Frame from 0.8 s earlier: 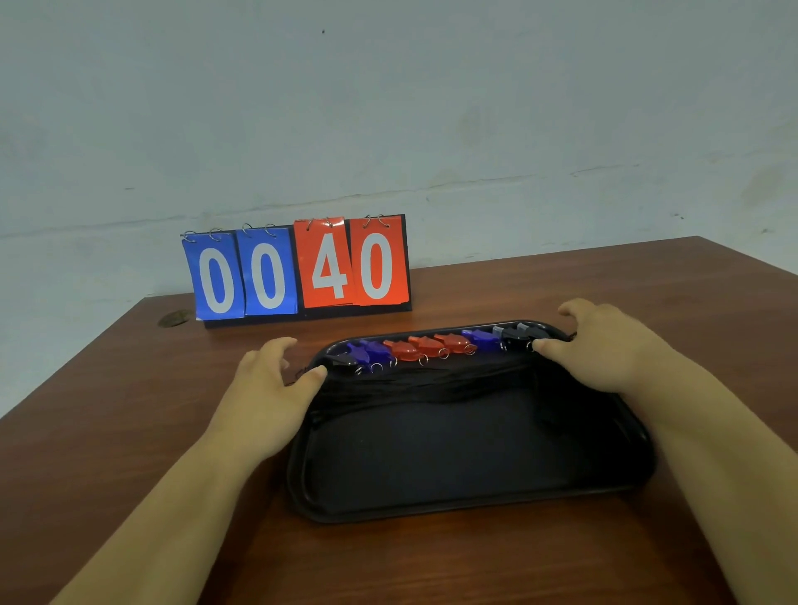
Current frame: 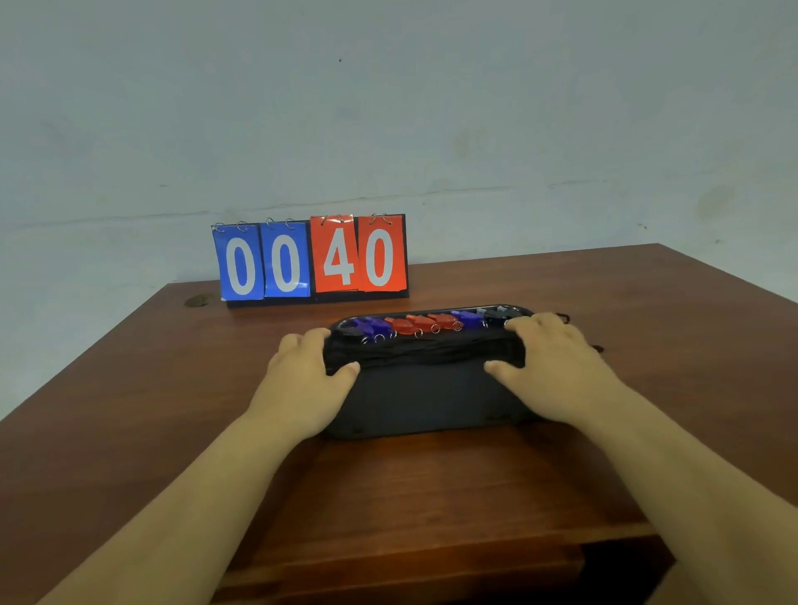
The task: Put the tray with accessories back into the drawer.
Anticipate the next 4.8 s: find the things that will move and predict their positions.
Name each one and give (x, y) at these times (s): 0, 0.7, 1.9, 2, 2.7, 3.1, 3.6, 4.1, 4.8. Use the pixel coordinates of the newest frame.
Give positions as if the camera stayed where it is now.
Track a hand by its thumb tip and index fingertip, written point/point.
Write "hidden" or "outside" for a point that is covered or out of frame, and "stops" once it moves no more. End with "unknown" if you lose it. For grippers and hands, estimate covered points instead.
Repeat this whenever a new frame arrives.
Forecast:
black tray with corded whistles: (436, 372) (448, 381) (443, 408) (447, 408) (447, 408) (447, 408) (441, 413) (437, 411) outside
wooden sliding drawer: (424, 574) (424, 574) (424, 574) (424, 574) (332, 560) outside outside stops
left hand: (357, 361)/(331, 329) (361, 451)/(342, 419) (378, 454)/(349, 411) (406, 493)/(382, 440) outside/(360, 558) outside (322, 442)/(289, 421) (276, 460)/(287, 458) outside
right hand: (485, 361)/(509, 323) (483, 419)/(499, 423) (541, 423)/(581, 393) (525, 438)/(551, 410) outside/(441, 558) outside (503, 432)/(523, 413) (599, 429)/(599, 414) outside/(539, 519)

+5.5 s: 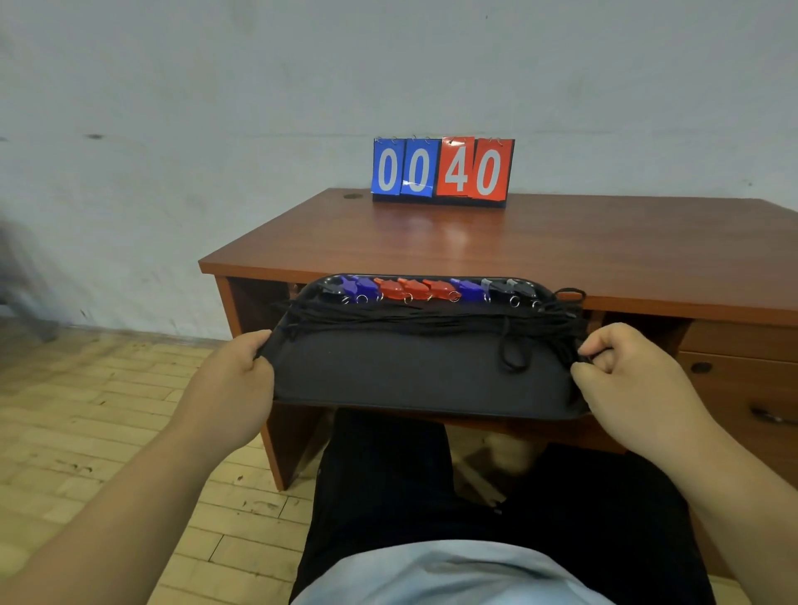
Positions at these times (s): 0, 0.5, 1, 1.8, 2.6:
black tray with corded whistles: (424, 347) (431, 366) (436, 374) (431, 349) (431, 345)
left hand: (261, 354)/(285, 337) (265, 365)/(271, 338) (287, 371)/(287, 343) (328, 332)/(316, 315) (346, 329)/(327, 312)
right hand: (579, 363)/(578, 354) (568, 378)/(576, 348) (566, 387)/(582, 351) (522, 351)/(544, 330) (514, 339)/(533, 322)

